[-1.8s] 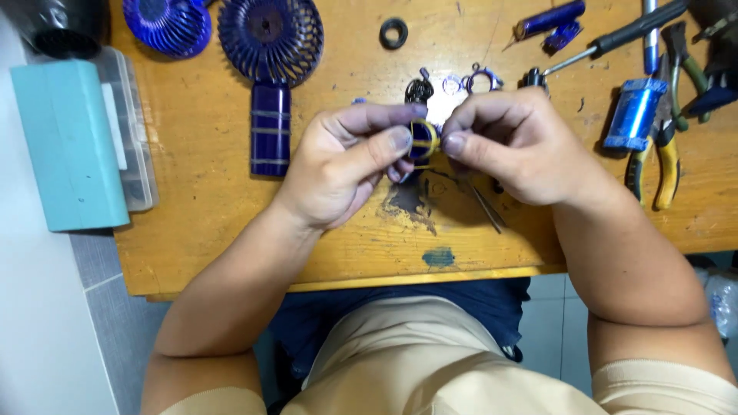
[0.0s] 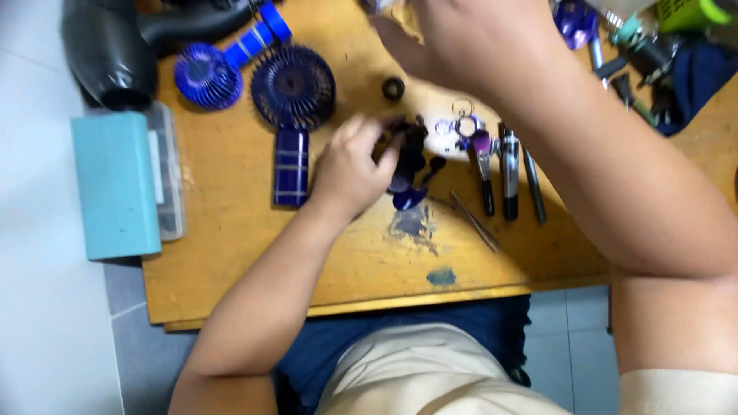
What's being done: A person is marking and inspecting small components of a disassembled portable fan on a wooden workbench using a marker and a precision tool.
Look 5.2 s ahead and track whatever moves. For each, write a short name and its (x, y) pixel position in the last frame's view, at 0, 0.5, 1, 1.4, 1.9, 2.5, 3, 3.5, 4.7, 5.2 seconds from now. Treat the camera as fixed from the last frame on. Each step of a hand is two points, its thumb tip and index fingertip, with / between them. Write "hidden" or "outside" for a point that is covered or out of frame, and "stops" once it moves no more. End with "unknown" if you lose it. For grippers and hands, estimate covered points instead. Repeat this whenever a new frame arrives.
dark blue fan propeller: (400, 181) (400, 181) (400, 181) (400, 181) (400, 181) (400, 181) (409, 156) (431, 130) (414, 162) (392, 170)
black-handled brush with magenta bristles: (485, 175) (485, 175) (485, 175) (485, 175) (485, 175) (485, 175) (485, 175) (490, 163) (465, 167) (457, 165)
left hand: (398, 135)/(399, 119) (395, 126)/(400, 109) (396, 132)/(394, 112) (392, 129)/(393, 109) (393, 131)/(398, 115) (419, 187)/(396, 143) (414, 201)/(391, 162) (409, 157)/(399, 120) (368, 121)/(432, 114) (370, 132)/(414, 111)

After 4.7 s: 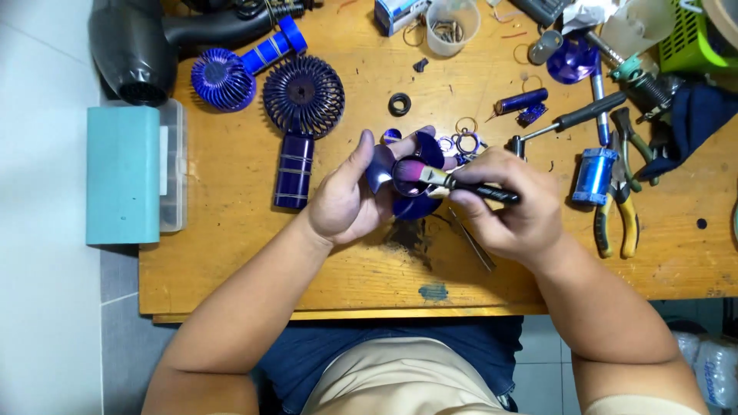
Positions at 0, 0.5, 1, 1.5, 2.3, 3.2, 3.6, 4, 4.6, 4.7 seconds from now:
dark blue fan propeller: (408, 175) (389, 177) (388, 180) (387, 183) (393, 179) (395, 182) (389, 183) stops
black-handled brush with magenta bristles: (458, 184) (450, 181) (433, 204) (442, 209) (438, 214) (453, 198) (449, 193) (438, 209) (433, 212) (451, 195)
left hand: (370, 135)/(433, 133) (372, 146)/(416, 129) (359, 152)/(418, 139) (348, 159)/(410, 137) (362, 156)/(415, 131) (371, 163)/(417, 142) (368, 159)/(412, 139) (363, 158)/(404, 139) (358, 149)/(409, 135) (358, 151)/(405, 135)
right hand: (454, 195)/(461, 180) (444, 187)/(438, 175) (427, 213)/(429, 202) (436, 220)/(430, 205) (433, 213)/(428, 203) (439, 202)/(430, 192) (430, 201)/(422, 192) (422, 210)/(413, 199) (425, 216)/(414, 206) (432, 209)/(419, 196)

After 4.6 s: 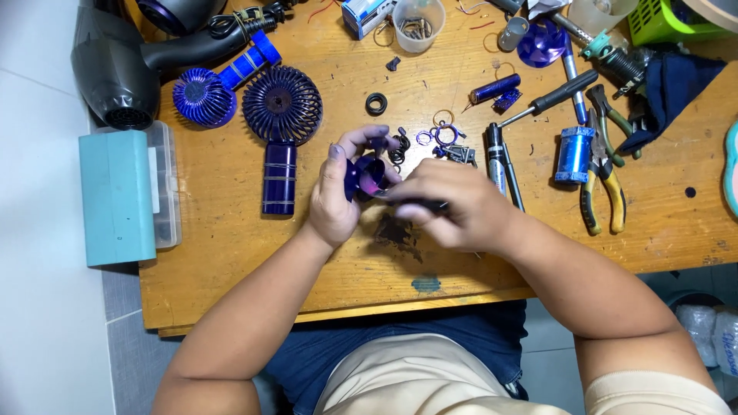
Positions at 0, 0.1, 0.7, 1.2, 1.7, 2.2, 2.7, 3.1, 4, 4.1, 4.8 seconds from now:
dark blue fan propeller: (367, 176) (366, 175) (365, 176) (365, 180) (373, 177) (370, 178) (377, 171) (377, 171) (389, 162) stops
black-handled brush with magenta bristles: (404, 198) (419, 180) (414, 187) (421, 179) (433, 165) (432, 177) (416, 192) (436, 165) (439, 170) (436, 179) (446, 161)
left hand: (333, 148)/(384, 131) (333, 149)/(380, 130) (332, 151)/(383, 132) (327, 155)/(388, 137) (352, 165)/(386, 137) (347, 156)/(389, 126) (365, 155)/(388, 120) (367, 165)/(385, 121) (375, 157)/(394, 131) stops
right hand: (401, 205)/(391, 196) (406, 197)/(394, 187) (403, 198)/(392, 188) (407, 188)/(396, 181) (418, 173)/(407, 169) (418, 181)/(407, 174) (414, 182)/(405, 179) (427, 164)/(414, 159) (426, 176)/(418, 168) (430, 175)/(420, 171) (438, 159)/(426, 154)

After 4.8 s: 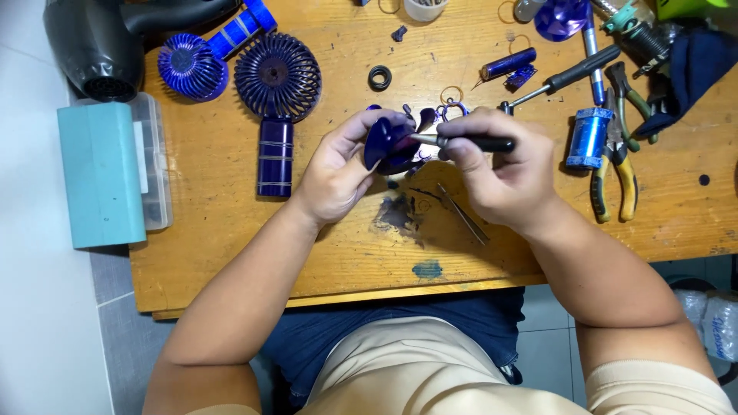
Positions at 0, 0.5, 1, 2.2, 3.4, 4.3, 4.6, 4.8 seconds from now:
black-handled brush with magenta bristles: (457, 142) (462, 142) (461, 140) (444, 162) (460, 144) (464, 140) (461, 137) (445, 161)
left hand: (380, 137)/(399, 114) (392, 150)/(402, 112) (373, 139)/(391, 126) (394, 155)/(398, 109) (390, 137)/(398, 98) (385, 133)/(395, 95) (387, 135)/(401, 100) (385, 135)/(400, 100)
right hand: (448, 139)/(435, 135) (452, 139)/(440, 131) (450, 137)/(440, 128) (422, 161)/(426, 146) (438, 153)/(431, 136) (443, 150)/(437, 134) (441, 146)/(438, 129) (432, 161)/(428, 146)

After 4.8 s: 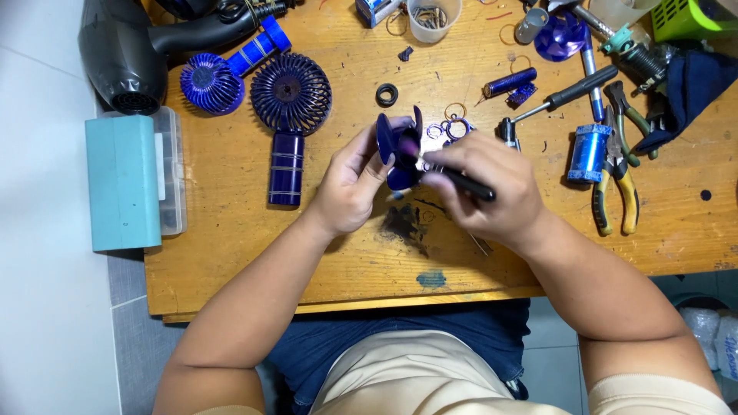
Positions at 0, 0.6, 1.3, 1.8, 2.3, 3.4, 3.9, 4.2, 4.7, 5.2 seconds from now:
black-handled brush with magenta bristles: (447, 174) (450, 176) (450, 175) (449, 180) (447, 189) (459, 169) (456, 167) (458, 163) (454, 172) (462, 174)
left hand: (391, 149)/(405, 117) (396, 157)/(409, 117) (392, 149)/(405, 119) (391, 154)/(402, 126) (392, 158)/(401, 129) (389, 167)/(401, 130) (394, 163)/(406, 130) (397, 155)/(409, 124) (397, 164)/(406, 127) (388, 153)/(405, 128)
right hand: (435, 174)/(432, 160) (426, 173)/(423, 162) (425, 172)/(423, 161) (424, 177)/(421, 166) (424, 188)/(421, 175) (441, 181)/(433, 166) (441, 174)/(436, 161) (441, 169)/(437, 154) (439, 173)/(436, 159) (438, 182)/(430, 169)

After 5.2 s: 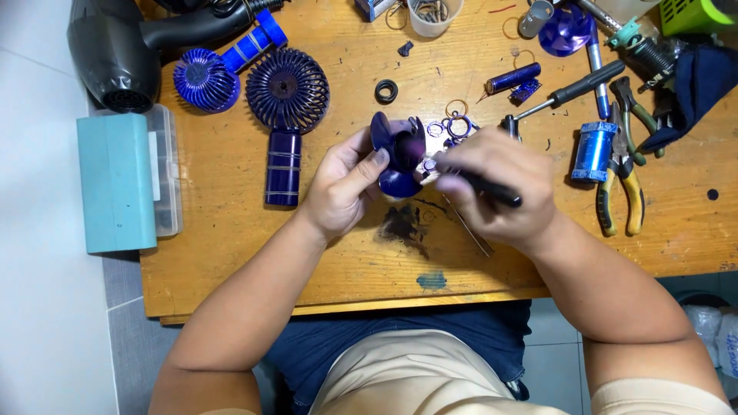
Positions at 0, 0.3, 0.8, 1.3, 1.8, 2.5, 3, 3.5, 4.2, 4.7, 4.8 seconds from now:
black-handled brush with magenta bristles: (464, 175) (459, 181) (468, 160) (456, 164) (469, 173) (458, 174) (470, 163) (462, 153) (484, 147) (466, 152) (476, 151)
left hand: (387, 154)/(405, 127) (389, 157)/(406, 133) (386, 157)/(404, 129) (390, 163)/(405, 133) (400, 167)/(407, 129) (398, 170)/(398, 128) (392, 165)/(398, 127) (398, 170)/(399, 129) (404, 171)/(404, 134) (399, 169)/(400, 132) (397, 164)/(397, 126)
right hand: (438, 184)/(430, 170) (432, 182)/(424, 168) (446, 170)/(438, 158) (439, 166)/(432, 157) (441, 167)/(432, 158) (438, 172)/(433, 160) (447, 170)/(438, 155) (448, 151)/(441, 144) (457, 146)/(443, 138) (450, 148)/(440, 140) (452, 150)/(439, 142)

